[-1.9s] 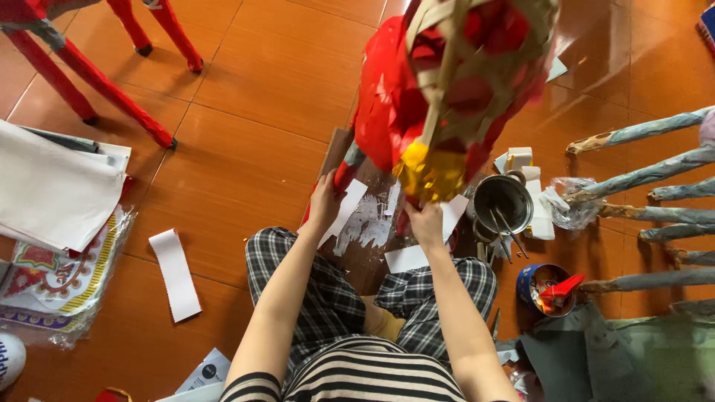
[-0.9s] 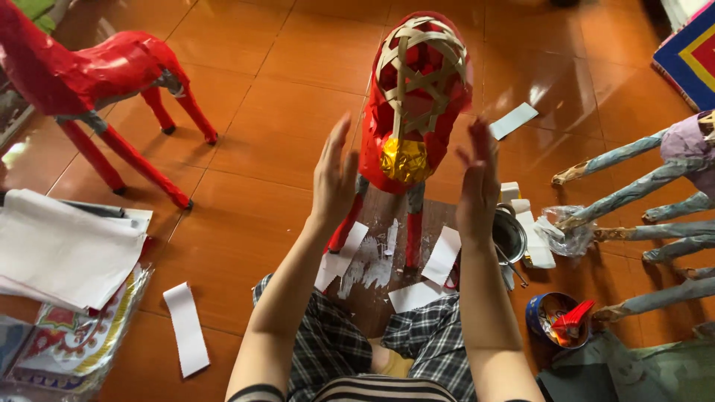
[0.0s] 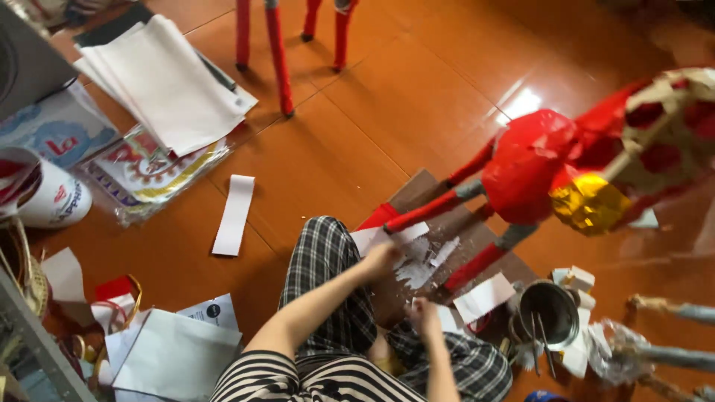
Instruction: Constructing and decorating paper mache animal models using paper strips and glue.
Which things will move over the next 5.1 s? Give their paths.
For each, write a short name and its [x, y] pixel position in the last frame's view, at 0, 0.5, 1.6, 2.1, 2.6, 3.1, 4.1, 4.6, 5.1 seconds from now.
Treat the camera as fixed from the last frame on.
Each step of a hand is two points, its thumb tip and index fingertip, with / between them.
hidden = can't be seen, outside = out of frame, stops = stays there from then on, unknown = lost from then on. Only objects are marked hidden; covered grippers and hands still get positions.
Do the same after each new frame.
red paper strip with white back: [441, 318] [441, 318] [461, 294] [441, 282] [424, 266] [416, 264] [404, 258] [415, 249] [417, 260]
thin glue applicator stick: [534, 343] [534, 343] [534, 343] [534, 343] [551, 307] [517, 306] [412, 256] [398, 323] [426, 288]
left hand: [398, 259]/[401, 255] [400, 290]/[398, 291] [391, 267]/[394, 249] [396, 279]/[400, 269] [395, 275]/[402, 265] [400, 270]/[400, 276] [394, 274]/[398, 275] [401, 291]/[406, 276] [398, 276]/[406, 280]
right hand: [408, 306]/[417, 301] [408, 315]/[413, 311] [446, 309]/[449, 300] [390, 311]/[402, 289] [533, 314]/[543, 309] [497, 321]/[505, 318] [415, 285]/[417, 273] [411, 341]/[413, 329] [430, 319]/[431, 309]

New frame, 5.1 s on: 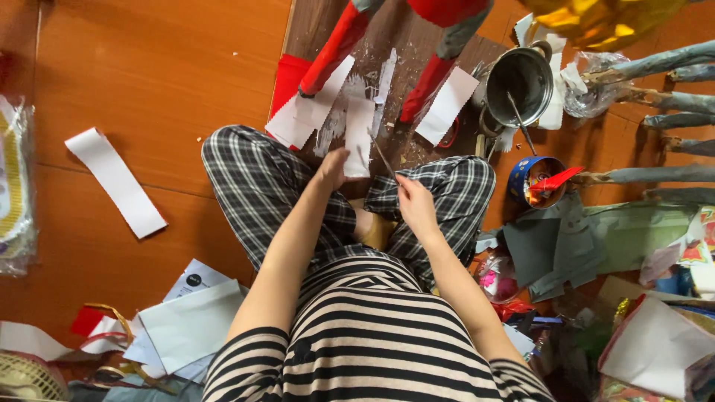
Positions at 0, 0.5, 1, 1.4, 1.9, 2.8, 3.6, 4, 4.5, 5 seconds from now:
red paper strip with white back: [359, 136] [361, 140] [361, 142] [360, 142] [362, 173] hidden outside outside outside outside
thin glue applicator stick: [383, 156] [385, 135] [389, 138] [511, 127] [505, 165] hidden hidden hidden hidden hidden
right hand: [401, 185]/[398, 173] [395, 167]/[392, 149] [397, 170]/[394, 150] [492, 166]/[498, 156] [374, 202]/[376, 152] unknown

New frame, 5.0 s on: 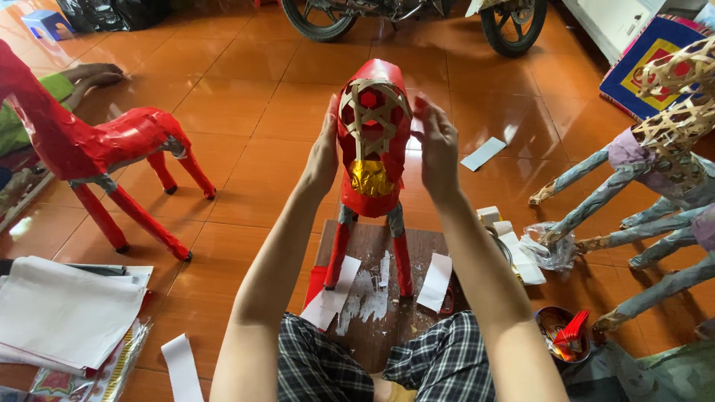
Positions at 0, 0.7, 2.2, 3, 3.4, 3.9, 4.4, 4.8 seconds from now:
red paper strip with white back and zigzag edge: [182, 369] [182, 369] [269, 325] [323, 333] [332, 338] [359, 305] [362, 332] [358, 346]
black pinking shears: [521, 384] [521, 384] [521, 384] [521, 384] [533, 380] [463, 370] [407, 380] [403, 386]
left hand: [330, 114]/[340, 96] [248, 232]/[254, 224] [272, 339]/[266, 321] [312, 303]/[331, 305] [322, 306]/[337, 307] [361, 313]/[359, 288] [356, 334]/[358, 302] [359, 343]/[367, 316]
right hand: [430, 108]/[417, 97] [429, 250]/[417, 251] [385, 334]/[374, 334] [514, 387]/[516, 375] outside/[547, 391] outside/[444, 368] outside/[389, 380] outside/[383, 388]

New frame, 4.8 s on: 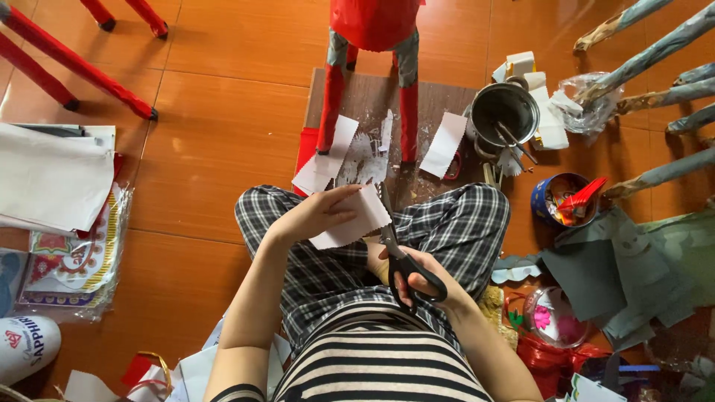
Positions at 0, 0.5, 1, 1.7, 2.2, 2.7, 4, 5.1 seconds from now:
red paper strip with white back and zigzag edge: [353, 219] [360, 218] [364, 216] [329, 235] [337, 225] [353, 232] [402, 196] [377, 173]
thin glue applicator stick: [511, 148] [511, 148] [511, 148] [511, 148] [511, 148] [511, 148] [511, 148] [491, 130]
black pinking shears: [402, 259] [424, 228] [387, 253] [388, 258] [389, 257] [391, 255] [513, 296] [513, 296]
left hand: [354, 216]/[362, 187] [359, 216]/[368, 186] [333, 214]/[352, 232] [336, 195]/[347, 192] [350, 213]/[358, 216] [364, 226]/[370, 236] [375, 208]/[374, 199] [359, 186]/[359, 186]
right hand: [416, 280]/[380, 256] [405, 253]/[405, 217] [376, 238]/[371, 227] [382, 290]/[373, 249] [394, 290]/[371, 252] [398, 277]/[374, 253] [431, 174]/[438, 164] [484, 154]/[470, 154]

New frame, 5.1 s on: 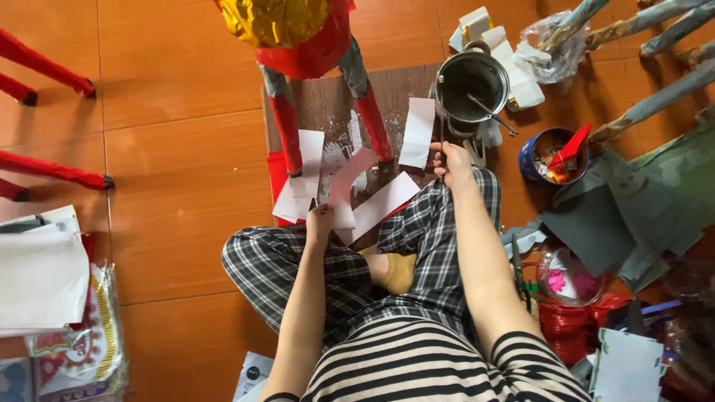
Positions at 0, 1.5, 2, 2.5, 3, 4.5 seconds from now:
red paper horse with bamboo head and gold muzzle: [302, 47] outside [220, 4] outside [218, 34] [218, 34]
red paper strip with white back and zigzag edge: [346, 188] [319, 211] [319, 211] [319, 211] [319, 211] [317, 187]
thin glue applicator stick: [441, 121] [363, 90] [367, 86] [364, 91] [381, 100] [313, 200]
left hand: [332, 206]/[332, 205] [297, 80]/[321, 37] [309, 90]/[325, 45] [304, 81]/[312, 30] [326, 161]/[333, 134] [325, 213]/[307, 209]
right hand: [445, 141]/[431, 144] [361, 117]/[352, 122] [361, 122]/[348, 123] [361, 124]/[347, 126] [387, 142]/[376, 149] [347, 219]/[336, 205]

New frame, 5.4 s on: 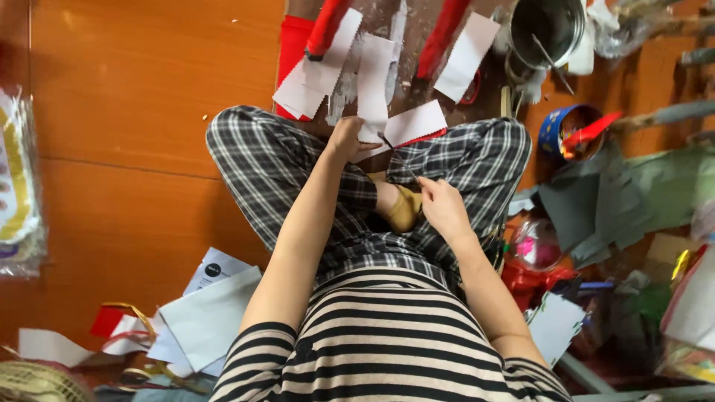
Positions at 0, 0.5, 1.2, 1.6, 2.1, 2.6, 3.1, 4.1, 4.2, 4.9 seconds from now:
red paper strip with white back and zigzag edge: [373, 87] [377, 93] [383, 99] [384, 106] [385, 113] [382, 124] [468, 79] hidden hidden hidden
thin glue applicator stick: [397, 156] [423, 159] [417, 83] [397, 82] [541, 86] [530, 122] stops
left hand: [363, 120]/[371, 121] [364, 124]/[373, 122] [372, 124]/[381, 124] [375, 133]/[378, 130] [372, 123]/[380, 123] [360, 118]/[381, 116] [340, 100]/[344, 85] unknown
right hand: [422, 190]/[416, 179] [438, 190]/[434, 176] [417, 116]/[415, 98] [403, 117]/[400, 98] [526, 124]/[536, 107] [399, 145]/[396, 123] [635, 95]/[626, 82] unknown

